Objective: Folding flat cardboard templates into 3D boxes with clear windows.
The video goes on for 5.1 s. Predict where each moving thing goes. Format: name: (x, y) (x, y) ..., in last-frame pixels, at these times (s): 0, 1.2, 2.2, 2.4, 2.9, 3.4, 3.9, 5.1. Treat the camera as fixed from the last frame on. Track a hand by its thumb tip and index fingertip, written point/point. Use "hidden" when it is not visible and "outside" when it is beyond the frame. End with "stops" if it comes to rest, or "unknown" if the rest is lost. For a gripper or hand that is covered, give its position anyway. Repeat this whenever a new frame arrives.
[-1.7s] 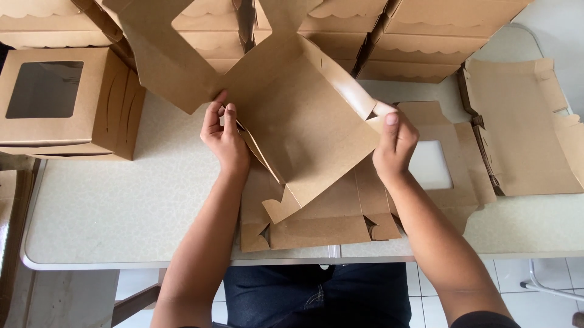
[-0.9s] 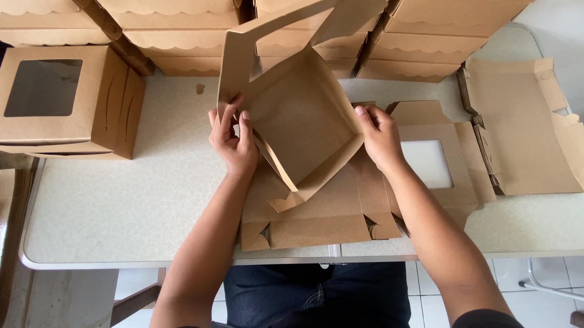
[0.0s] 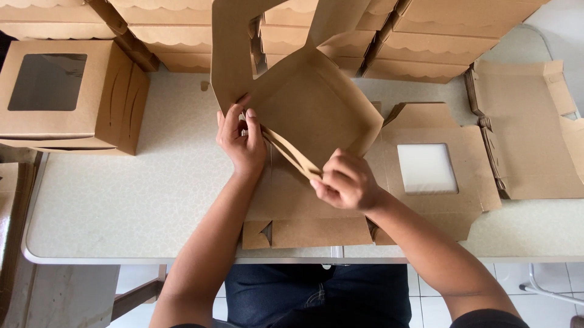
brown cardboard box with clear window: (301, 102) (306, 107) (327, 136) (330, 136) (318, 146) (314, 148) (315, 149) (359, 155)
left hand: (249, 111)/(251, 100) (248, 104)/(252, 90) (270, 104)/(267, 94) (267, 106)/(267, 93) (265, 108)/(266, 93) (257, 104)/(267, 96) (260, 104)/(268, 94) (311, 179)/(307, 118)
right hand: (313, 182)/(324, 185) (405, 134)/(398, 111) (385, 111)/(400, 92) (374, 120)/(398, 80) (358, 134)/(359, 102) (381, 179)/(361, 110) (375, 139)/(365, 115) (396, 102)/(384, 83)

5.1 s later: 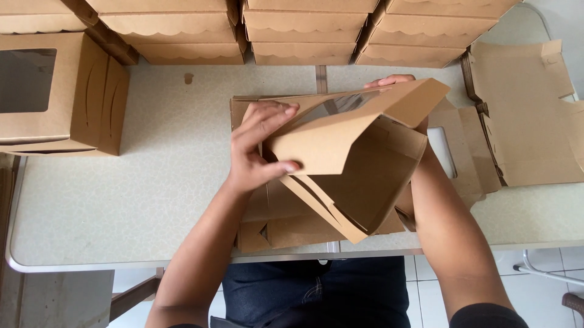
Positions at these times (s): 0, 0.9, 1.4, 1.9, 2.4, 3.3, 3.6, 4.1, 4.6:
brown cardboard box with clear window: (351, 150) (356, 151) (353, 151) (353, 151) (354, 151) (357, 146) (349, 132) (293, 120) (275, 124)
left hand: (301, 178)/(294, 113) (300, 166)/(322, 142) (319, 217)/(318, 139) (340, 217)/(346, 215) (335, 223)/(348, 197) (305, 201)/(320, 177) (278, 168)/(268, 126) (225, 119)/(237, 90) (209, 115)/(225, 89)
right hand: (390, 91)/(376, 72) (402, 95)/(381, 77) (410, 97)/(384, 81) (413, 93)/(383, 79) (423, 92)/(387, 81) (428, 88)/(384, 82) (432, 108)/(387, 93) (322, 192)/(369, 100) (322, 200)/(341, 117)

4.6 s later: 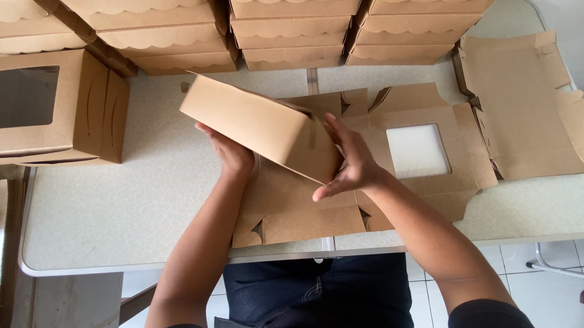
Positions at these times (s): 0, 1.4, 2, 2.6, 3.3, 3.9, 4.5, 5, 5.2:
brown cardboard box with clear window: (265, 126) (294, 125) (296, 132) (303, 136) (301, 137) (300, 138) (289, 95) stops
left hand: (202, 120)/(218, 95) (200, 159)/(226, 96) (215, 146)/(228, 108) (221, 169)/(240, 114) (237, 159)/(248, 113) (237, 150)/(230, 106) (256, 125)/(249, 105) (276, 120)/(272, 118) (261, 111)/(262, 104)
right hand: (312, 198)/(326, 116) (335, 165)/(361, 117) (342, 163)/(368, 108) (351, 162)/(384, 113) (348, 167)/(373, 123) (348, 164)/(381, 115) (338, 134)/(331, 116) (325, 121)/(321, 120) (329, 111)/(339, 86)

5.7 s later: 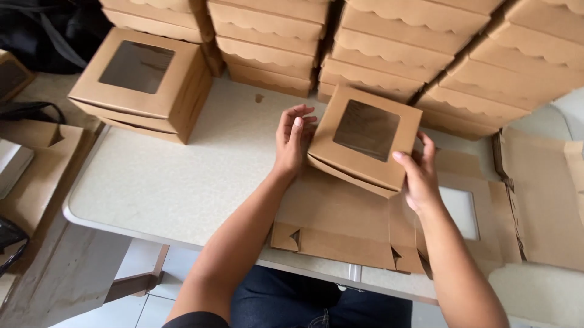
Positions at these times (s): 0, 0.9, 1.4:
brown cardboard box with clear window: (365, 138) (148, 71) (117, 66)
left hand: (299, 117)/(305, 107) (315, 110)/(325, 123) (299, 115)/(306, 137)
right hand: (397, 151)/(419, 129) (183, 65)/(221, 50) (147, 108)/(136, 82)

